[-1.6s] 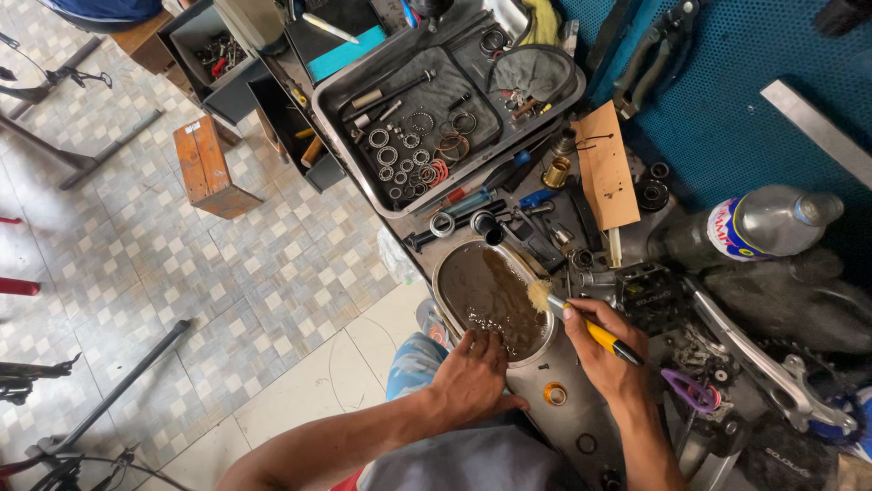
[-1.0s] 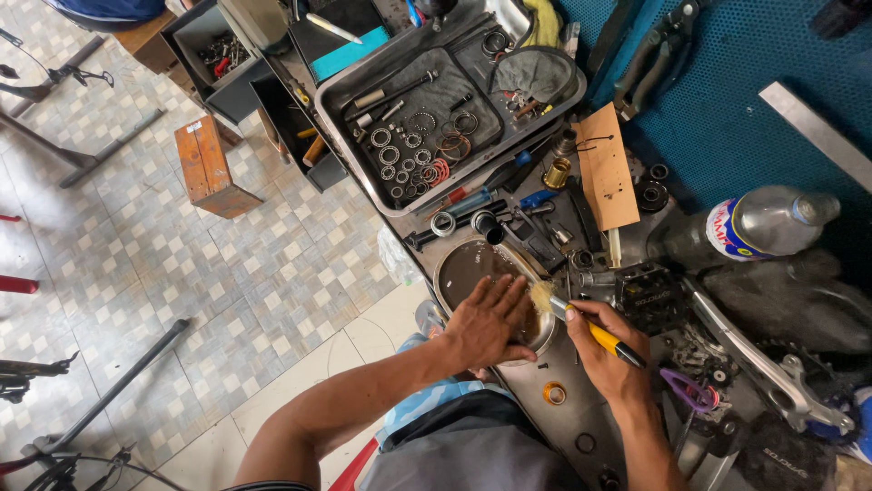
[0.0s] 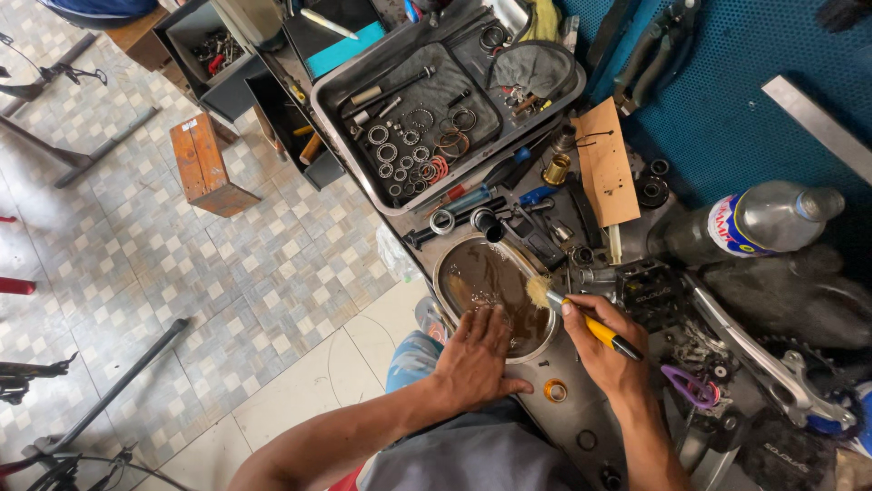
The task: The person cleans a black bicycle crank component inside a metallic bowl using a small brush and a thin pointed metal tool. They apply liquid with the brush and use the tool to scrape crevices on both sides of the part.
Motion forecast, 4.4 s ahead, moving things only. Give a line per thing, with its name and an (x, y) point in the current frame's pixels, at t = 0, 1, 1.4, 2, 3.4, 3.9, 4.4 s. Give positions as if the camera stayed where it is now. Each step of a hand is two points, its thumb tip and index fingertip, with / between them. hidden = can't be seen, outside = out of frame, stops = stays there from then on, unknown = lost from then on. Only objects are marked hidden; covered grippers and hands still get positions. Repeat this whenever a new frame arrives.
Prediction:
left hand: (531, 388)/(504, 321) (546, 373)/(541, 321) (509, 367)/(507, 354) (497, 292)/(490, 286) (532, 298)/(492, 246) (535, 353)/(527, 305) (508, 369)/(494, 345)

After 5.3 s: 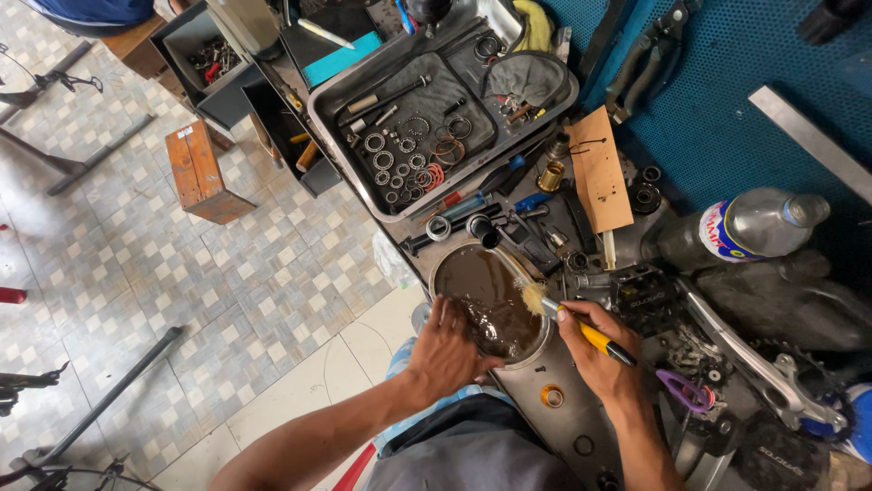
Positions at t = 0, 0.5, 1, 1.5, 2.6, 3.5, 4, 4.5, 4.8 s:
yellow-handled paintbrush: (578, 325) (573, 332) (556, 341) (566, 326) (594, 302) (576, 318) (565, 319) (560, 319) (566, 325)
black bicycle crank component: (531, 244) (531, 244) (542, 244) (501, 274) (493, 276) (498, 273) (493, 257) (473, 261) (462, 262)
left hand: (503, 366)/(466, 323) (510, 271)/(520, 250) (529, 234)/(546, 225) (485, 299)/(483, 255) (482, 301)/(479, 264) (498, 273)/(491, 267) (502, 269)/(486, 271) (497, 271)/(463, 252) (491, 268)/(459, 259)
right hand: (560, 313)/(566, 302) (557, 323)/(563, 309) (544, 342)/(546, 323) (550, 320)/(552, 310) (579, 293)/(580, 286) (566, 306)/(571, 316) (556, 310)/(554, 308) (555, 311)/(551, 310) (556, 310)/(550, 317)

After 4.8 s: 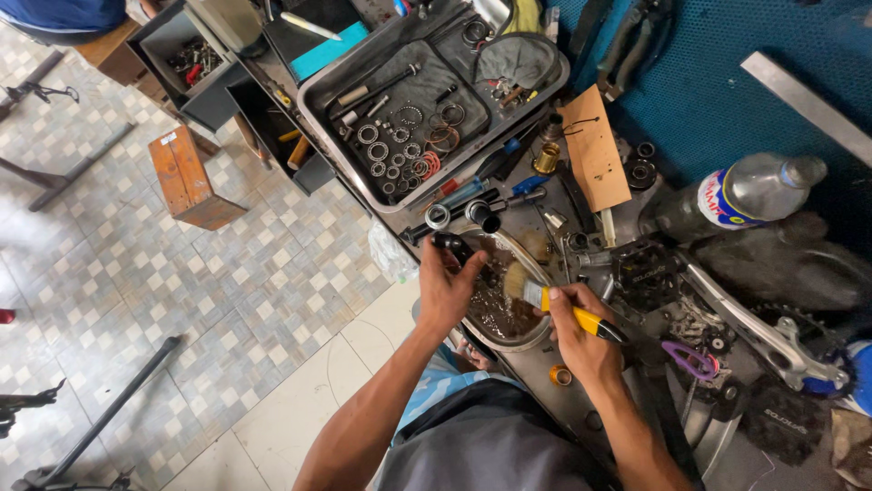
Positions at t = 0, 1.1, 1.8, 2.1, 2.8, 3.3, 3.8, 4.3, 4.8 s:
yellow-handled paintbrush: (561, 306) (571, 294) (534, 316) (534, 310) (544, 307) (544, 316) (543, 310) (531, 310) (546, 307)
black bicycle crank component: (455, 250) (467, 258) (475, 248) (475, 246) (461, 254) (465, 262) (465, 265) (458, 258) (457, 261)
left hand: (484, 254)/(452, 247) (468, 265)/(460, 243) (481, 256)/(463, 240) (482, 256)/(465, 243) (465, 261)/(453, 238) (463, 266)/(453, 243) (455, 268)/(446, 240) (454, 271)/(441, 236) (454, 262)/(438, 237)
right hand: (550, 291)/(545, 298) (558, 281)/(553, 284) (520, 302)/(522, 291) (520, 295)/(525, 291) (534, 298)/(530, 290) (529, 305)/(530, 293) (529, 302)/(534, 291) (512, 300)/(513, 288) (533, 303)/(535, 291)

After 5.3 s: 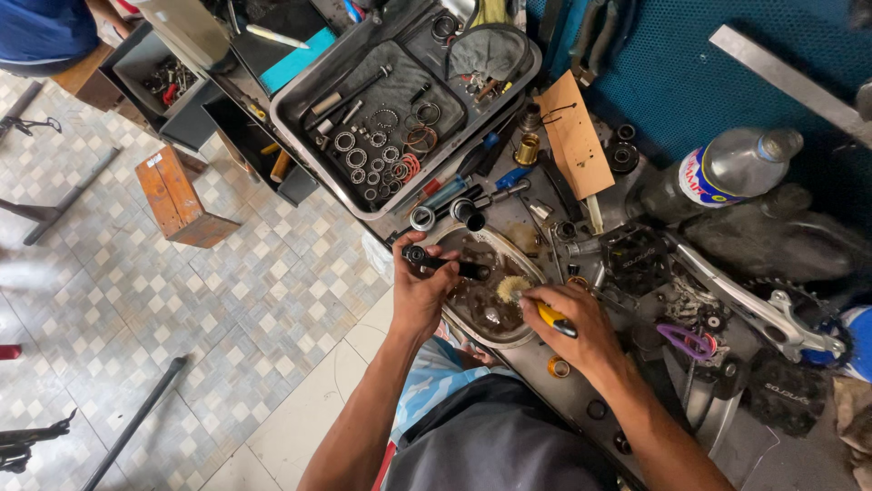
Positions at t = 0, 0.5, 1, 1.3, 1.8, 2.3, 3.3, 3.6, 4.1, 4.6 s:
yellow-handled paintbrush: (538, 307) (555, 300) (536, 295) (537, 292) (537, 295) (524, 297) (519, 307) (521, 314) (545, 305) (541, 316)
black bicycle crank component: (446, 263) (460, 266) (457, 267) (456, 270) (448, 265) (458, 266) (448, 268) (449, 267) (460, 273) (464, 284)
left hand: (453, 264)/(424, 236) (458, 277)/(445, 252) (459, 273)/(444, 250) (458, 273)/(442, 249) (439, 266)/(430, 247) (465, 276)/(448, 236) (438, 272)/(422, 253) (437, 274)/(423, 252) (448, 270)/(442, 251) (467, 268)/(465, 262)
right hand: (523, 307)/(523, 297) (539, 289)/(539, 281) (518, 283)/(522, 284) (520, 282)/(528, 283) (518, 294)/(515, 280) (502, 298)/(509, 289) (504, 298)/(508, 291) (506, 309)/(509, 298) (530, 305)/(534, 293) (527, 314)/(529, 304)

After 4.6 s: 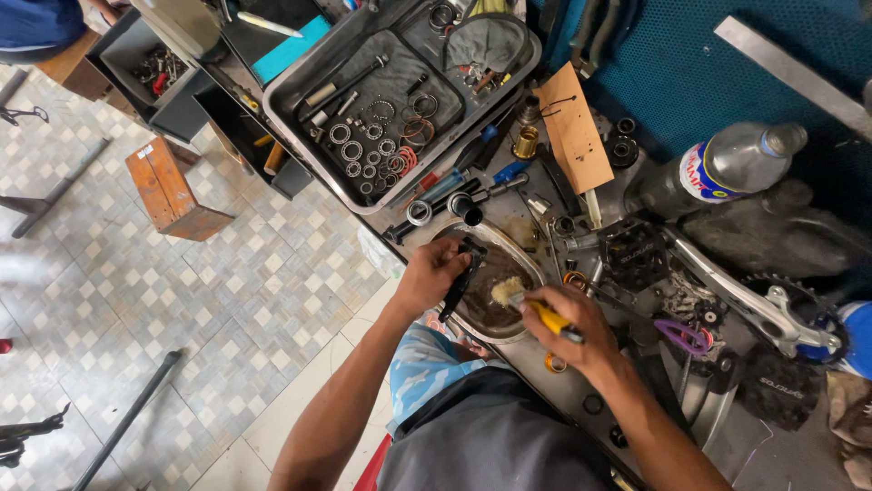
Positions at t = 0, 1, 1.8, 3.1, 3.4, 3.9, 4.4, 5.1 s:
yellow-handled paintbrush: (538, 311) (521, 289) (533, 288) (502, 305) (534, 266) (533, 304) (540, 283) (539, 294)
black bicycle crank component: (461, 278) (452, 295) (450, 285) (458, 286) (449, 281) (447, 289) (447, 296) (455, 285)
left hand: (464, 262)/(462, 255) (453, 283)/(463, 276) (446, 283)/(466, 259) (454, 283)/(463, 262) (440, 282)/(449, 254) (444, 284)/(459, 276) (447, 294)/(457, 287) (451, 277)/(456, 271)
right hand: (524, 309)/(526, 299) (506, 284)/(508, 278) (517, 285)/(519, 273) (486, 313)/(481, 293) (522, 258)/(524, 254) (515, 300)/(526, 292) (526, 270)/(526, 275) (524, 287)/(531, 280)

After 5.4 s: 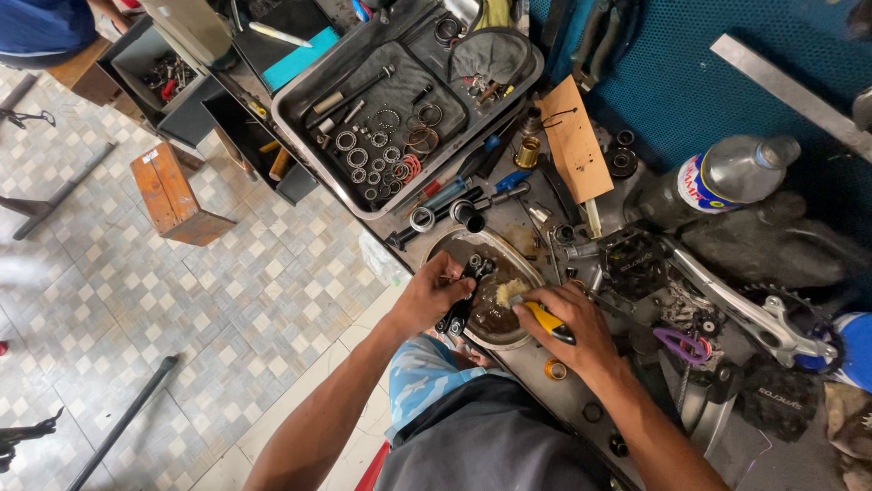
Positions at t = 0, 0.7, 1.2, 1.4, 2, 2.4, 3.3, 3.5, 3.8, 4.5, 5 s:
yellow-handled paintbrush: (535, 311) (545, 288) (542, 298) (532, 308) (510, 311) stops
black bicycle crank component: (465, 295) (468, 282) (467, 282) (465, 289) (487, 269) (471, 264) (468, 269) (469, 271) (470, 268) (469, 272) (477, 274)
thin pointed metal tool with purple loop handle: (659, 333) (659, 333) (659, 333) (659, 333) (659, 333) (654, 321) (609, 290) (604, 291) (610, 285) (606, 285) (618, 303)
left hand: (474, 284)/(459, 277) (473, 291)/(471, 270) (473, 293)/(469, 270) (476, 295)/(472, 272) (485, 295)/(487, 243) (478, 283)/(475, 249) (486, 279)/(485, 239) (486, 280)/(486, 239) (486, 279)/(484, 234) (489, 280)/(484, 234) (492, 283)/(486, 238)
right hand: (520, 312)/(524, 300) (532, 279)/(533, 276) (530, 288)/(532, 286) (518, 300)/(521, 290) (554, 324)/(546, 296) (613, 308)/(617, 282) (568, 296)/(562, 258) (559, 290)/(544, 257) (558, 285)/(539, 253) (550, 285)/(530, 246) (549, 290)/(531, 256)

